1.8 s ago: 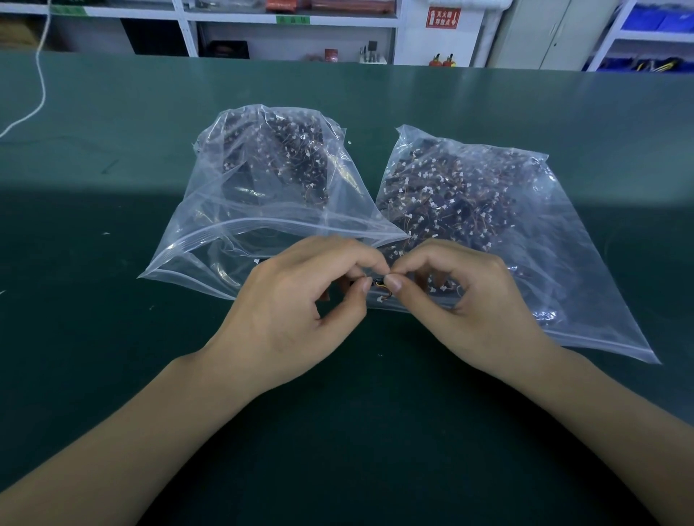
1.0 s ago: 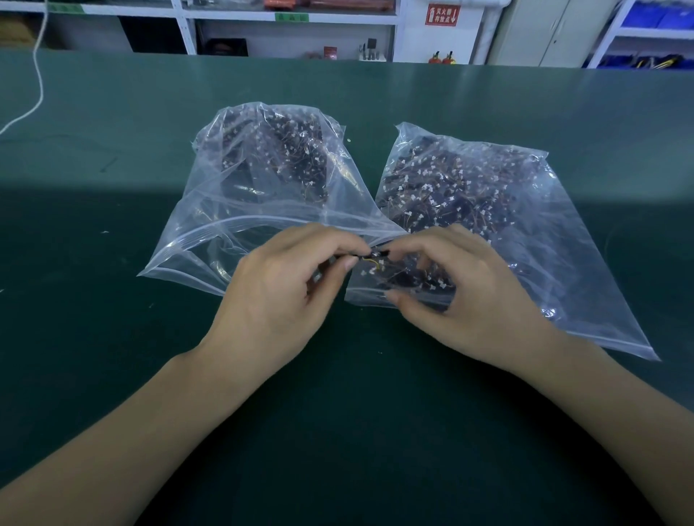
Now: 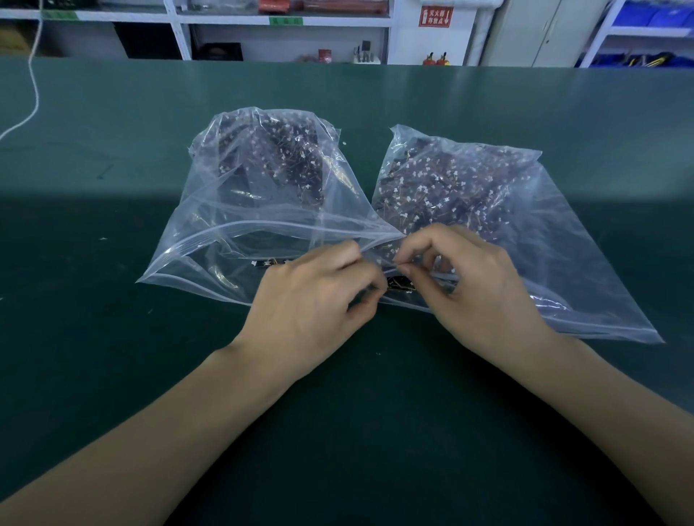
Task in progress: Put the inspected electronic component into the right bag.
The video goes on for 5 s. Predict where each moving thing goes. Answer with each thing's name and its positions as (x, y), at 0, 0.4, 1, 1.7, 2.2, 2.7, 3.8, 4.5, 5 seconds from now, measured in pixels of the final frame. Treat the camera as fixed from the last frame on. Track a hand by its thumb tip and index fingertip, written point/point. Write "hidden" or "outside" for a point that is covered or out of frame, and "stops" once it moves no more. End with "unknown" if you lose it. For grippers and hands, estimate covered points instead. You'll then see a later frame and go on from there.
small black circuit strip with wire: (273, 262) (273, 262) (273, 262) (283, 264) (281, 267) (264, 267) (382, 282) (371, 277) (370, 281)
left hand: (367, 290)/(373, 295) (383, 287)/(395, 285) (281, 256)/(271, 260) (297, 266)/(285, 252) (281, 265)/(290, 261) (273, 266)/(267, 263) (350, 283)/(363, 286) (362, 276)/(355, 288) (362, 278)/(353, 291)
right hand: (411, 269)/(405, 263) (406, 275)/(398, 271) (401, 283)/(391, 279) (402, 283)/(392, 280) (400, 286)/(392, 285) (401, 288)/(391, 287) (395, 260)/(383, 291) (395, 272)/(390, 284) (394, 276)/(388, 285)

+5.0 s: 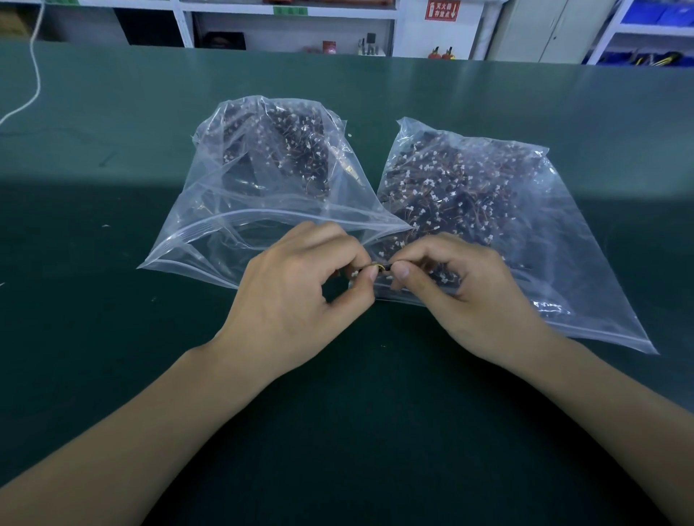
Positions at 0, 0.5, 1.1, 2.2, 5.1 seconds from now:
small black circuit strip with wire: (382, 268) (384, 272) (397, 259) (400, 294) hidden
left hand: (368, 269)/(358, 282) (368, 274)/(358, 284) (362, 253)/(370, 256) (399, 290)/(381, 299) (315, 220)/(311, 228)
right hand: (400, 268)/(393, 277) (397, 270)/(392, 280) (414, 269)/(396, 246) (407, 271)/(398, 278) (398, 272)/(382, 273)

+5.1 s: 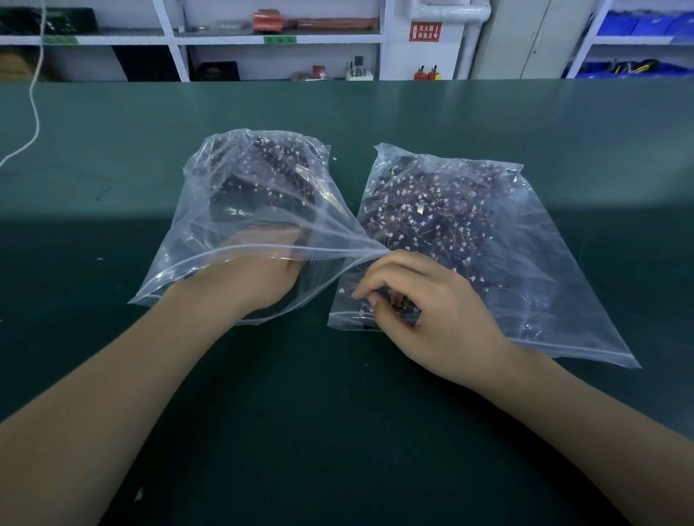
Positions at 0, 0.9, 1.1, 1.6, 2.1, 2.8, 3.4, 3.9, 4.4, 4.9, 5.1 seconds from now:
small black circuit strip with wire: hidden (299, 273) (298, 274) (335, 268) (349, 299) (364, 289) (373, 265) (364, 284) (357, 285) stops
tangled bunch of wired components: hidden (282, 295) (280, 296) (278, 286) (299, 295) (298, 297) (303, 313) (299, 305) stops
left hand: (300, 244)/(298, 252) (290, 263)/(296, 264) (288, 260)/(295, 261) (308, 251)/(313, 251) (337, 278)/(344, 278) (346, 283)/(358, 258) (324, 297)/(352, 276) (345, 276)/(319, 317) (338, 287)/(337, 312) (336, 282)/(332, 305) (338, 282)/(331, 307)
right hand: (378, 292)/(362, 294) (380, 295)/(365, 294) (380, 294)/(365, 293) (382, 280)/(370, 278) (365, 293)/(370, 308) (366, 294)/(375, 306) (388, 274)/(389, 293) (374, 283)/(379, 285) (369, 290)/(375, 291) (369, 294)/(369, 307) (369, 292)/(369, 305)

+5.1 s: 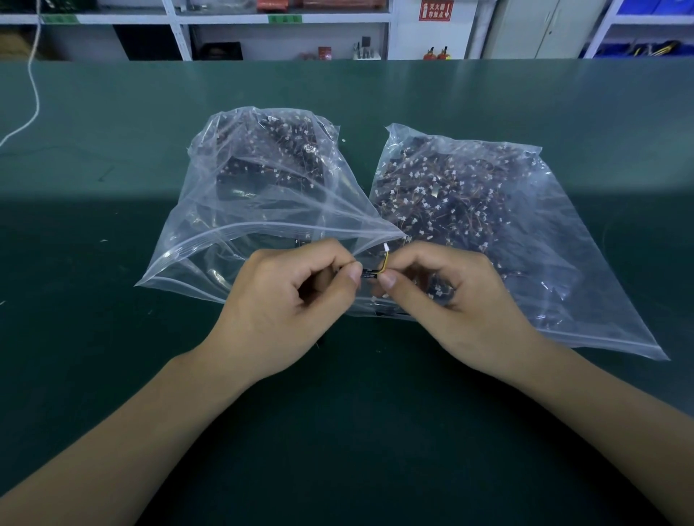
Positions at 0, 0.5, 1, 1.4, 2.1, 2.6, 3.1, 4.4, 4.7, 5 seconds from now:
small black circuit strip with wire: (370, 273) (372, 279) (374, 279) (365, 273) (392, 281) (393, 288) hidden hidden hidden hidden
tangled bunch of wired components: (310, 290) (313, 293) (312, 294) (306, 285) (277, 282) (256, 279) stops
left hand: (352, 265)/(344, 292) (353, 272)/(345, 296) (355, 273)/(345, 298) (334, 265)/(329, 288) (372, 280)/(368, 286) (365, 300)/(363, 304) (368, 317)/(297, 306) (370, 267)/(360, 263) (365, 268)/(363, 270) (363, 266)/(360, 266)
right hand: (384, 276)/(384, 291) (386, 281)/(385, 293) (386, 281)/(388, 295) (391, 311)/(381, 277) (411, 270)/(406, 261) (408, 280)/(396, 275) (406, 302)/(399, 294) (397, 267)/(399, 258) (397, 266)/(404, 264) (395, 266)/(403, 265)

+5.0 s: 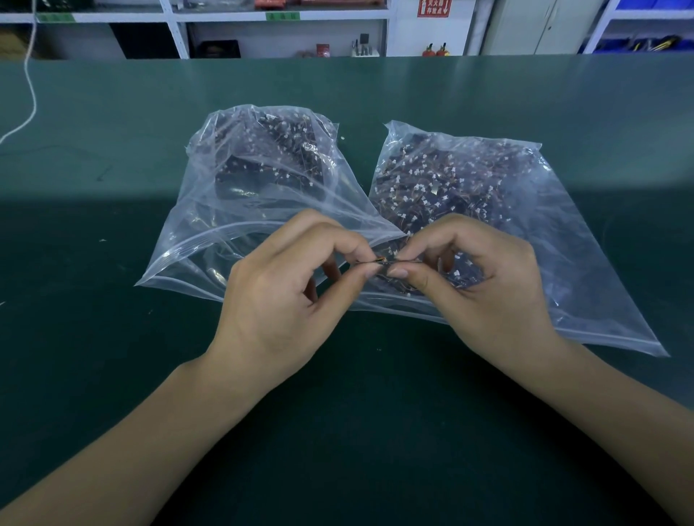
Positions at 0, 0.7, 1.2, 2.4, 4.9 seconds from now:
clear zip bag of components: (490, 233) (490, 233) (490, 233) (500, 226) (510, 231)
small black circuit strip with wire: (386, 261) (387, 260) (383, 263) (403, 266) hidden
left hand: (363, 263)/(361, 263) (365, 260)/(362, 261) (364, 264)/(362, 265) (381, 266)/(384, 272) (388, 290)/(369, 307)
right hand: (396, 264)/(404, 262) (395, 262)/(403, 261) (390, 267)/(399, 258) (417, 247)/(413, 236) (414, 247)/(410, 240)

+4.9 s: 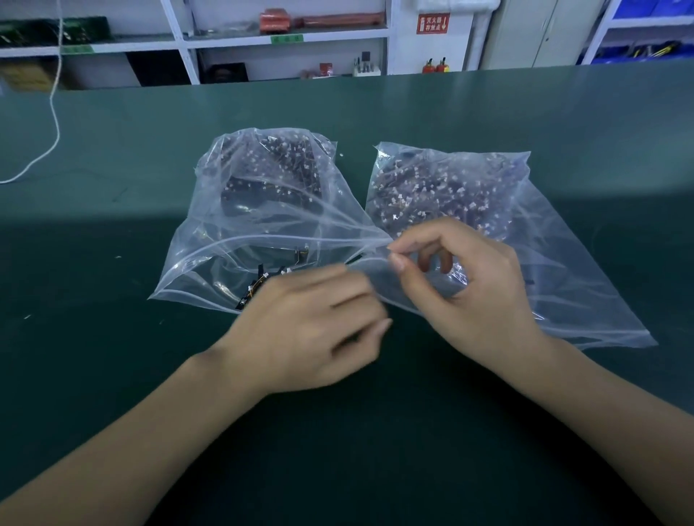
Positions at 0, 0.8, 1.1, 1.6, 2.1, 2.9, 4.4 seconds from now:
clear zip bag of components: (486, 242) (473, 245) stops
tangled bunch of wired components: (260, 284) (290, 281) (290, 282) hidden hidden hidden (255, 270)
small black circuit strip with wire: hidden hidden hidden (286, 282) (320, 263) (364, 278) (366, 274)
left hand: (377, 298)/(360, 314) (314, 284)/(272, 300) (301, 284)/(276, 288) (292, 279)/(278, 287) (307, 269)/(316, 252) (349, 276)/(349, 275) (351, 276)/(347, 276)
right hand: (402, 258)/(397, 251) (393, 272)/(384, 266) (397, 268)/(388, 263) (396, 270)/(387, 266) (393, 270)/(384, 262) (378, 280)/(374, 269) (376, 279)/(382, 280)

